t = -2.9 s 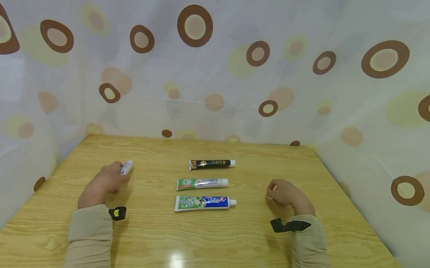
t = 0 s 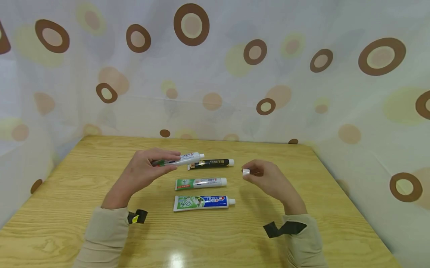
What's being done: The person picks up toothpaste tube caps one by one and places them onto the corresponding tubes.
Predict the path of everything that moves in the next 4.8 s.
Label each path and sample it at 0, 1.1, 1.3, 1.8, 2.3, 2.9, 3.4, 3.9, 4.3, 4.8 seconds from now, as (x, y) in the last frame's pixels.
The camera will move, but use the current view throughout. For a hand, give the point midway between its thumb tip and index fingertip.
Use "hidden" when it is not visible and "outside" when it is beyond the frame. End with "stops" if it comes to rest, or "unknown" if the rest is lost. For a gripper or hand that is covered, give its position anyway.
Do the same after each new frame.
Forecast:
white and green toothpaste tube: (179, 160) (189, 167) (192, 169) (195, 171) stops
small white toothpaste cap: (246, 172) (229, 168) (227, 169) (223, 171) stops
left hand: (185, 162) (195, 170) (197, 171) (200, 174) stops
right hand: (247, 171) (234, 166) (232, 166) stops

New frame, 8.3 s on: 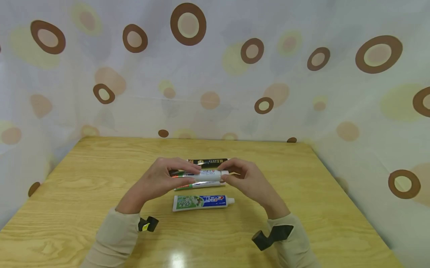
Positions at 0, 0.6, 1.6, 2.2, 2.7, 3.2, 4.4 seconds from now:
white and green toothpaste tube: (198, 175) (197, 174) (198, 174) (199, 179) (204, 191) (208, 204) (210, 225)
small white toothpaste cap: (224, 174) (224, 172) (224, 173) (224, 180) (228, 188) (234, 201) (234, 223)
left hand: (203, 176) (201, 174) (202, 175) (204, 181) (206, 193) (204, 205) (205, 225)
right hand: (224, 171) (224, 170) (226, 168) (226, 175) (228, 183) (231, 196) (229, 216)

